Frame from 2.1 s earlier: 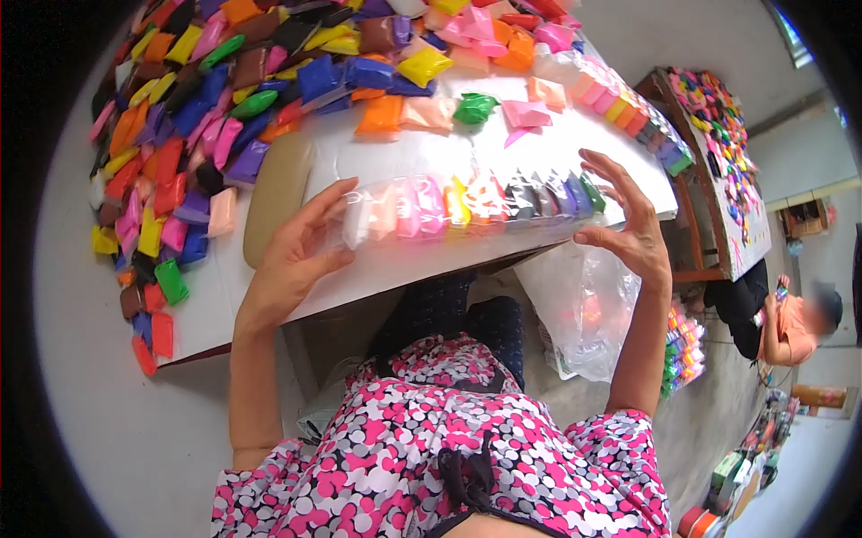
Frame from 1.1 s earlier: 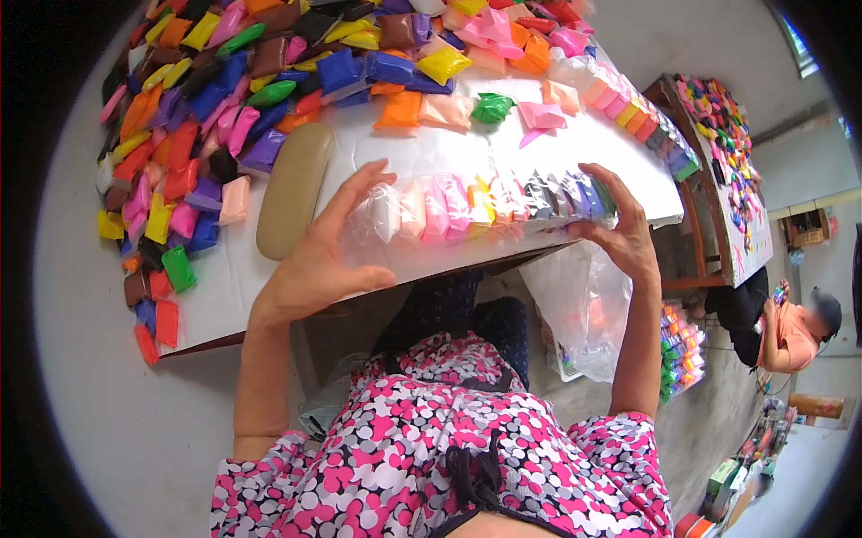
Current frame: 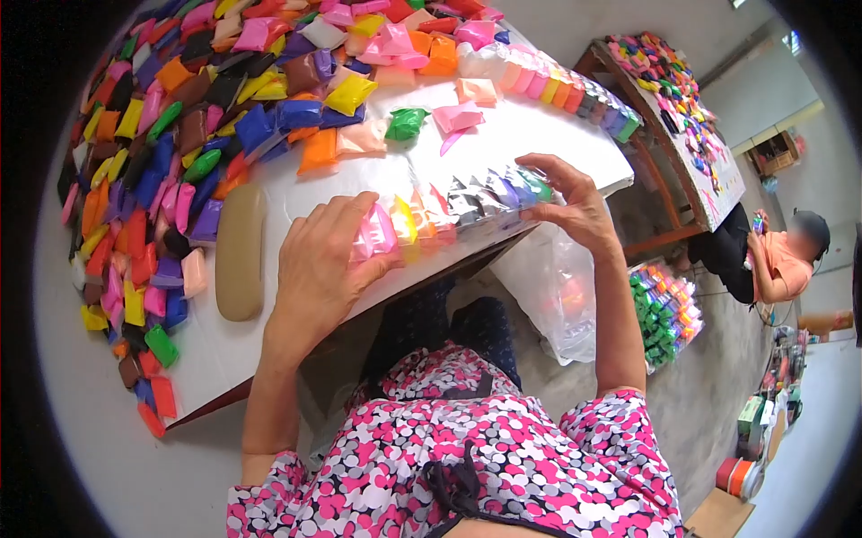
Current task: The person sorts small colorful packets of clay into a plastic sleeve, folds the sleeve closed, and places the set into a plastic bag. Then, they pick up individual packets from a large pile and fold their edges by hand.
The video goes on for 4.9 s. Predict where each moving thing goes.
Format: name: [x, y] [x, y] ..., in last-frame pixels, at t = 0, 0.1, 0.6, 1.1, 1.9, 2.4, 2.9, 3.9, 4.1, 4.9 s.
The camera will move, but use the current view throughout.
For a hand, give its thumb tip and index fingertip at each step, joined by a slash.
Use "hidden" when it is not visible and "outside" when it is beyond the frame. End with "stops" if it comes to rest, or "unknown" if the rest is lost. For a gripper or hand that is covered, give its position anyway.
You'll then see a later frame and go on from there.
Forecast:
clear sleeve of colorful clay packets: [434, 218] [439, 217] [438, 218] [430, 230] [462, 214] [476, 211] [488, 202] [491, 197] [491, 193] [484, 246]
left hand: [390, 261]/[370, 197] [395, 261]/[372, 200] [405, 262]/[374, 192] [394, 261]/[360, 196] [391, 294]/[370, 221] [374, 292]/[362, 220] [437, 275]/[404, 223] [455, 245]/[412, 188] [455, 257]/[416, 196] [436, 297]/[461, 200]
right hand: [523, 216]/[517, 162] [522, 218]/[517, 164] [513, 209]/[511, 157] [481, 208]/[493, 161] [546, 186]/[532, 138] [517, 241]/[508, 195] [448, 272]/[442, 201] [499, 196]/[506, 148] [563, 155]/[574, 129] [550, 268]/[568, 214]

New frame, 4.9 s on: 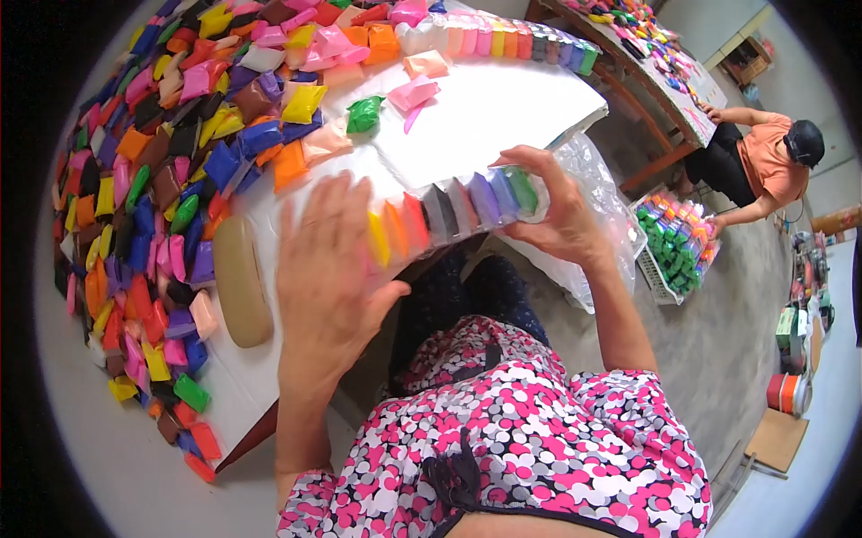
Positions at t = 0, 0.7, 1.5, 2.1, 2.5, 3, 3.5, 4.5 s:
clear sleeve of colorful clay packets: [420, 223] [390, 222] [531, 285] [654, 303] [629, 321] [594, 347] [581, 368] [640, 373]
left hand: [388, 284]/[369, 190] [309, 260]/[285, 207] [379, 271]/[369, 231] [578, 232]/[572, 243] [518, 262]/[528, 265] [565, 344]/[564, 332] [539, 366]/[542, 348] [549, 289]/[564, 281]
right hand: [503, 226]/[503, 166] [483, 236]/[488, 161] [573, 312]/[577, 271] [663, 336]/[653, 314] [648, 345]/[637, 325] [593, 352]/[591, 318] [540, 375]/[547, 348] [614, 407]/[619, 391]

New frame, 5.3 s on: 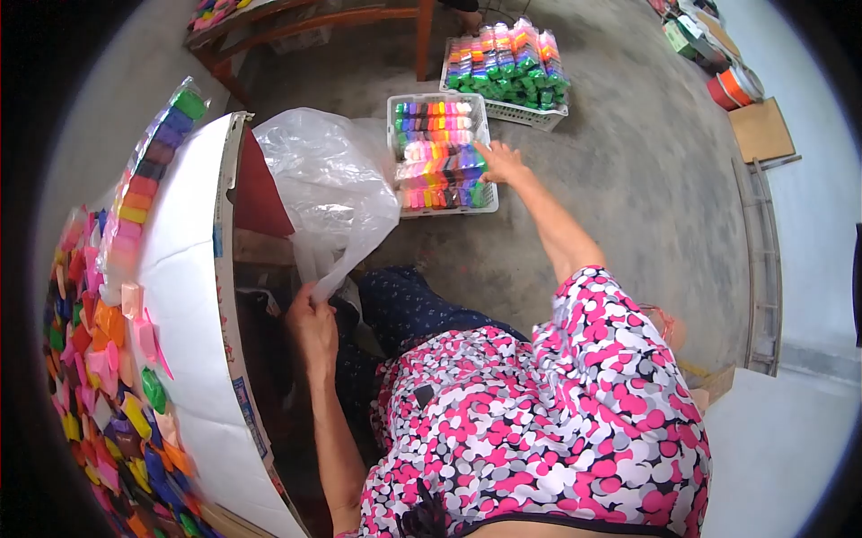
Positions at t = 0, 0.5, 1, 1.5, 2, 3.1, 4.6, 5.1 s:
large clear plastic bag: [327, 192] [346, 197] [358, 208] stops
left hand: [318, 295]/[323, 285] [351, 293]/[347, 280] outside/[169, 515] unknown
right hand: [484, 183]/[477, 149] [503, 282]/[501, 265] [249, 487]/[168, 341] unknown

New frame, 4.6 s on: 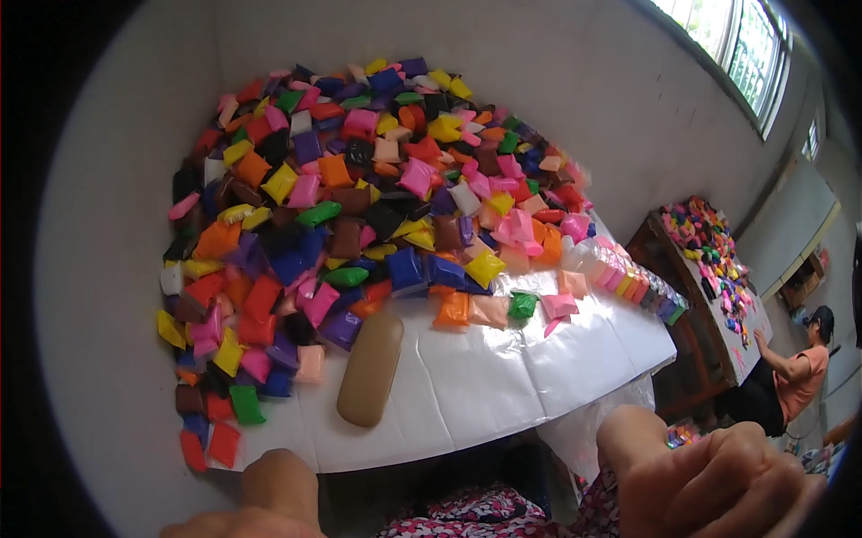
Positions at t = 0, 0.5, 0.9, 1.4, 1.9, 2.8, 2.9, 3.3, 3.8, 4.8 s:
white clay packet: hidden hidden hidden hidden hidden [489, 348] [467, 364] [468, 360] [477, 366] [476, 368]

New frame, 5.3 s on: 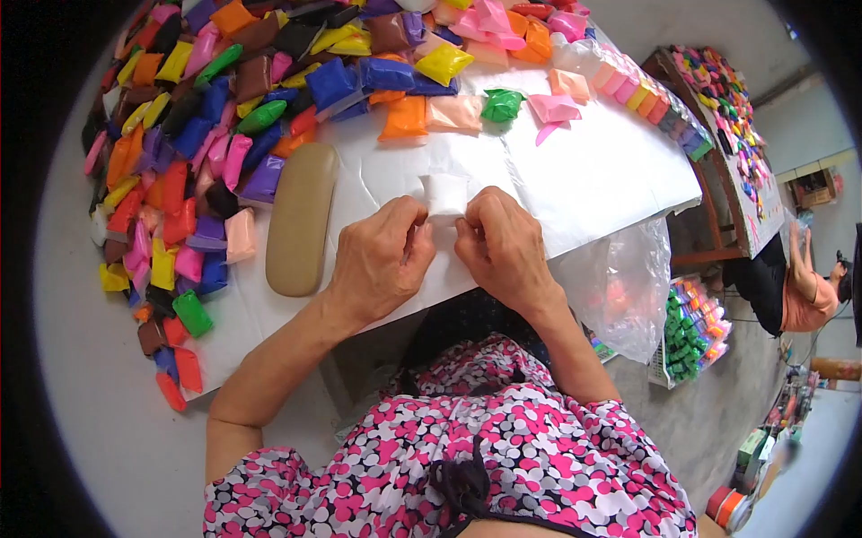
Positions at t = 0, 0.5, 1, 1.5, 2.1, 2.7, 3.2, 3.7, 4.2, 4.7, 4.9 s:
white clay packet: [446, 195] [445, 197] [448, 202] [446, 206] [457, 204] [361, 190] [357, 191] [349, 184] stops
tan glasses case: [300, 219] [300, 219] [300, 219] [300, 219] [300, 219] [304, 219] [317, 217] [318, 226] stops
left hand: [424, 226]/[417, 224] [418, 221]/[410, 224] [426, 232]/[416, 234] [422, 235]/[412, 240] [416, 230]/[414, 221] [329, 271]/[280, 238] [350, 269]/[289, 234] [299, 214]/[304, 169] [328, 175]/[336, 167] stops
right hand: [459, 227]/[476, 222] [455, 230]/[475, 231] [455, 236]/[476, 232] [464, 237]/[479, 236] [469, 234]/[443, 166] [365, 221]/[362, 183] [372, 220]/[362, 167] [368, 212]/[354, 171] [368, 209]/[355, 177] [361, 208]/[359, 176] [349, 209]/[371, 196]

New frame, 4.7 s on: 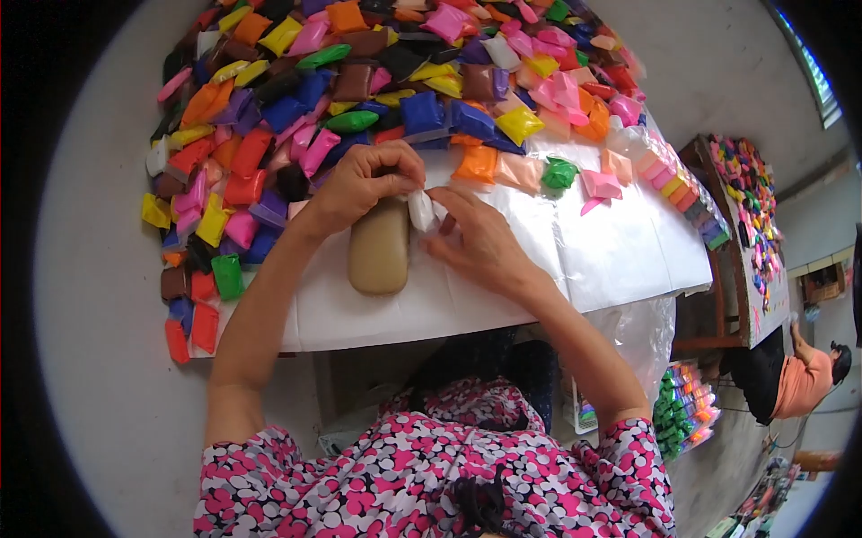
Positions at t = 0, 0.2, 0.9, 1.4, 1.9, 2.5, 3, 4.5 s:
white clay packet: [420, 210] [422, 208] [415, 204] [417, 196] [431, 202] [437, 206] [441, 213] [432, 220]
left hand: [413, 187]/[417, 187] [410, 189]/[414, 187] [409, 190]/[412, 186] [397, 179]/[414, 172] [396, 185]/[422, 172] [400, 187]/[420, 166] [423, 219]/[430, 190] [417, 192]/[424, 189]
right hand: [430, 232]/[435, 204] [422, 230]/[444, 224] [417, 233]/[429, 236] [417, 235]/[425, 239] [420, 243]/[448, 234] [432, 233]/[451, 179] [433, 237]/[457, 215] [440, 254]/[442, 207]

